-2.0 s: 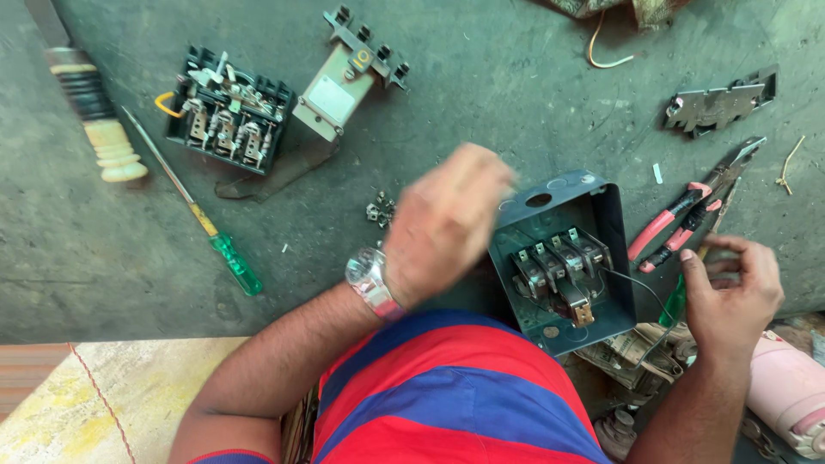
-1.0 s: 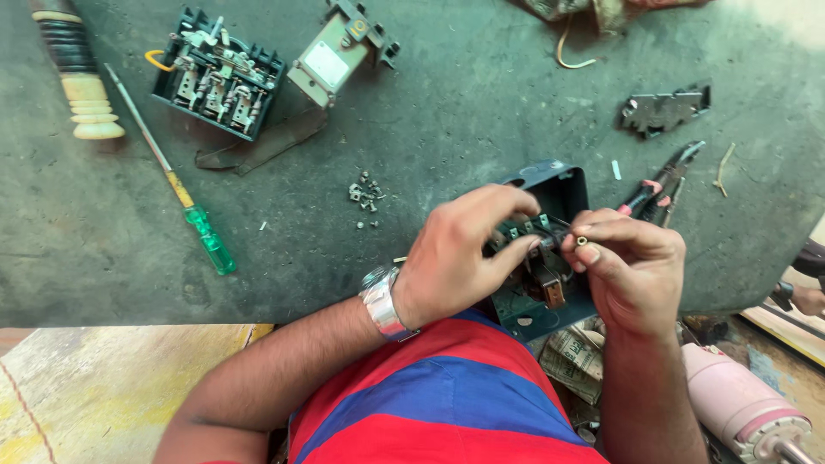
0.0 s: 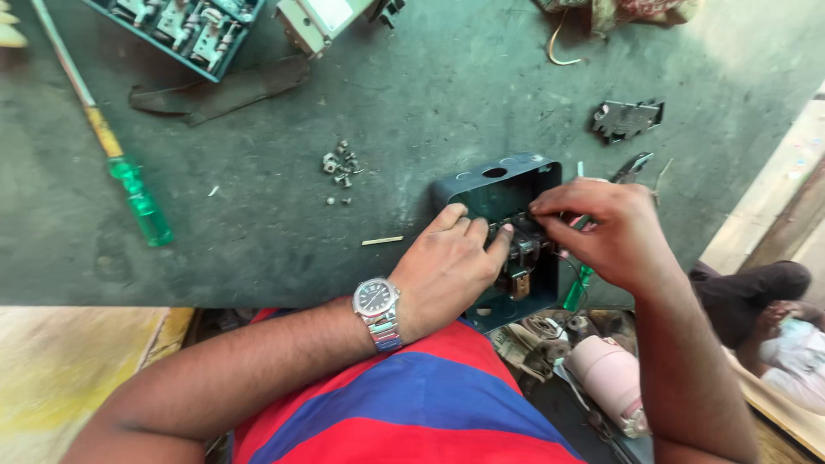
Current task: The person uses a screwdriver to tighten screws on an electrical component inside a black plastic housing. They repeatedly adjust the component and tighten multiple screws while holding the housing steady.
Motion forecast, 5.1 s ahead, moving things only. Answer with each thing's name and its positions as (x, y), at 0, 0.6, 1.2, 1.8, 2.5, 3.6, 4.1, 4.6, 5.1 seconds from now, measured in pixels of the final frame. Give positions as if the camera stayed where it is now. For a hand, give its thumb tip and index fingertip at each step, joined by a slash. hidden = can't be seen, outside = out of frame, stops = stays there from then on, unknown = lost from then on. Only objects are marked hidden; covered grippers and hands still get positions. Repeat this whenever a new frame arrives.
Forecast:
black box housing: (500, 242) (506, 247) (517, 259) (524, 257) (522, 252) (516, 248) (519, 245) (516, 244) (532, 263)
black contact block with metal terminals: (516, 251) (519, 256) (527, 265) (528, 261) (526, 256) (524, 250) (525, 248) (522, 249) (527, 263)
left hand: (485, 263)/(505, 227) (487, 263)/(505, 230) (488, 283)/(520, 235) (493, 282)/(525, 233) (493, 280)/(525, 233) (487, 275)/(524, 228) (489, 273)/(524, 227) (483, 270)/(513, 230) (496, 287)/(531, 240)
right hand: (549, 222)/(543, 207) (533, 232)/(527, 222) (538, 238)/(522, 221) (529, 230)/(510, 200) (524, 223)/(510, 205) (538, 223)/(497, 191) (531, 224)/(512, 201) (532, 222)/(497, 190) (532, 225)/(505, 208)

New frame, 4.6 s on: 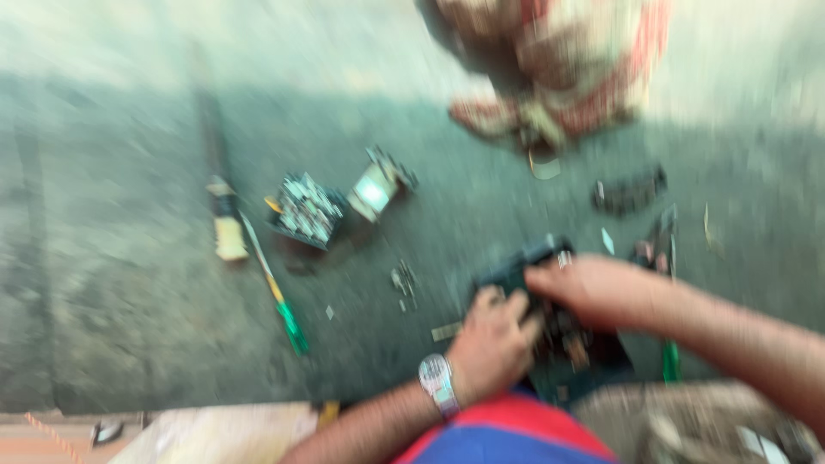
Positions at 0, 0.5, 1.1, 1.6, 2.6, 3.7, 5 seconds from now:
black box housing: (552, 322) (563, 337) (549, 324) (548, 316) (539, 315) (540, 319) (529, 298)
black contact block with metal terminals: (559, 327) (563, 339) (548, 327) (546, 321) (537, 321) (530, 309) (520, 288)
green-handled screwdriver: (672, 316) (672, 316) (672, 316) (672, 316) (672, 316) (672, 316) (618, 400)
short pale stick: (446, 333) hidden hidden (465, 317) hidden hidden hidden
left hand: (524, 348)/(542, 309) (534, 360)/(552, 313) (449, 343)/(451, 339) (470, 327)/(467, 313) (519, 275)/(522, 269) (513, 265)/(524, 262) (524, 257)/(529, 252)
right hand: (566, 303)/(527, 280) (563, 304)/(536, 293) (567, 298)/(544, 292) (572, 302)/(541, 288) (553, 296)/(538, 277) (645, 302)/(664, 289) (597, 412)/(601, 392)

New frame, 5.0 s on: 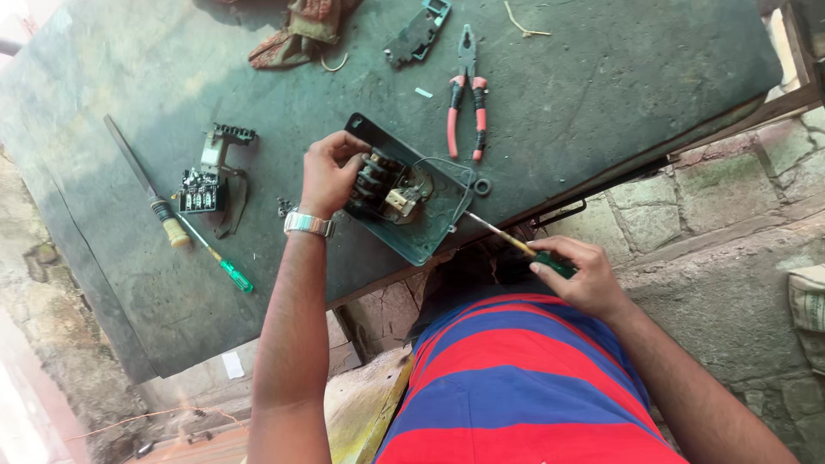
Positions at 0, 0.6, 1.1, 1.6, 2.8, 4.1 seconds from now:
green-handled screwdriver: (518, 244) (474, 221) (464, 216) (459, 215) (455, 213) (460, 218)
right hand: (536, 270)/(533, 247) (492, 248)/(481, 224) (483, 244)/(471, 221) (479, 245)/(466, 219) (474, 241)/(469, 223) (476, 243)/(476, 225)

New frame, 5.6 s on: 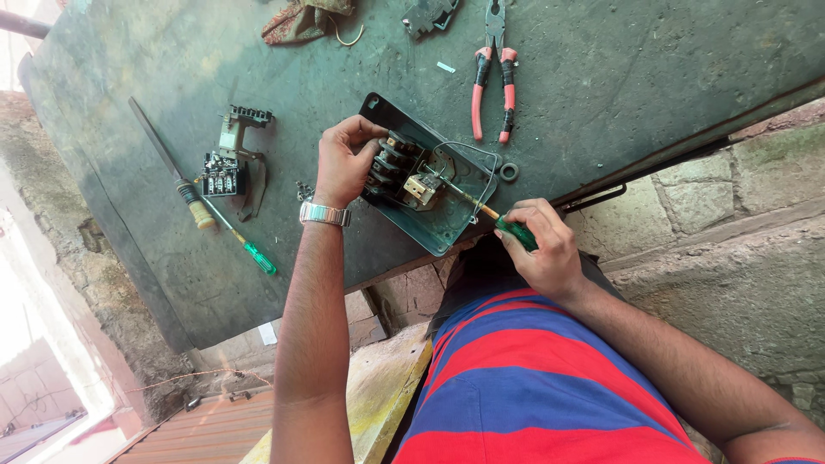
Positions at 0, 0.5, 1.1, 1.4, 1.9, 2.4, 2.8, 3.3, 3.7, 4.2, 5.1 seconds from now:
right hand: (499, 233)/(508, 222) (500, 230)/(508, 213) (500, 224)/(510, 214) (497, 230)/(508, 213) (497, 234)/(509, 218) (498, 232)/(512, 215) (502, 222)/(509, 215) (497, 227)/(508, 213) (502, 216)/(509, 207) (498, 221)/(507, 211) (505, 221)/(515, 207)

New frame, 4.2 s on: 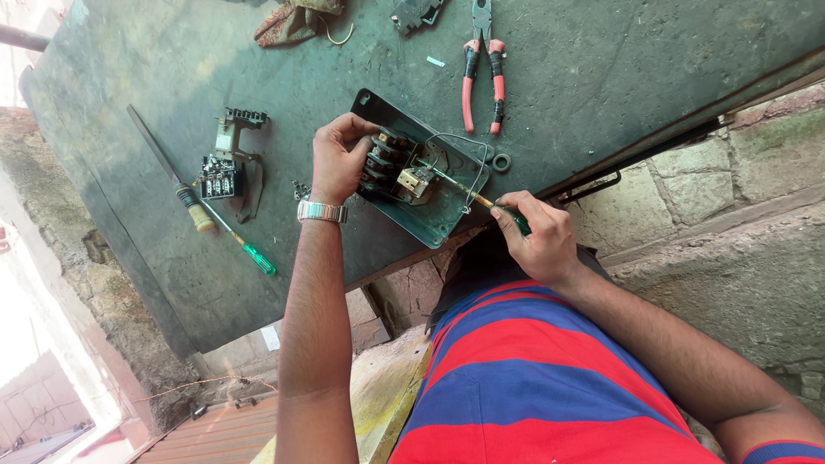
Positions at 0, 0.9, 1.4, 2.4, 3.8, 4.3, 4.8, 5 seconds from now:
green-handled screwdriver: (477, 197) (482, 196) (485, 198) (491, 200) (564, 212) (603, 107) (559, 100) (559, 100)
left hand: (370, 138)/(374, 135) (373, 140)/(378, 136) (374, 144)/(379, 136) (362, 144)/(371, 140) (321, 187)/(305, 175) (315, 213)/(302, 205) (294, 226)/(286, 221) (311, 210)/(300, 200)
right hand: (492, 211)/(500, 202) (498, 211)/(508, 198) (499, 216)/(505, 203) (497, 221)/(505, 200) (571, 234)/(576, 214) (606, 149)/(616, 140) (540, 109)/(548, 89) (407, 153)/(407, 129)

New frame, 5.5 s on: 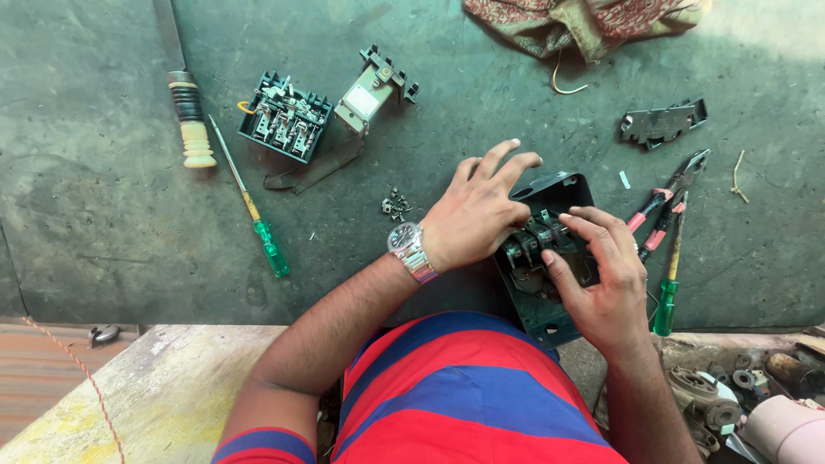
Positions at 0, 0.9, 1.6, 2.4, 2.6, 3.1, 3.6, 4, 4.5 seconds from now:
black contact block with metal terminals: (543, 246) (546, 242) (536, 232) (541, 237) (540, 237) (538, 237) (539, 240) (543, 242) (551, 265)
left hand: (512, 231)/(517, 227) (514, 217)/(507, 213) (507, 205)/(508, 198) (524, 212)/(533, 207) (524, 206)/(518, 205) (531, 196)/(535, 178) (460, 164)/(462, 159) (522, 217)/(526, 191) (525, 255)/(521, 227)
right hand: (547, 254)/(567, 217) (525, 262)/(551, 198) (530, 257)/(554, 202) (536, 261)/(564, 211) (538, 264)/(564, 214) (535, 264)/(562, 214) (538, 261)/(565, 213) (536, 265)/(564, 219) (537, 279)/(578, 247)

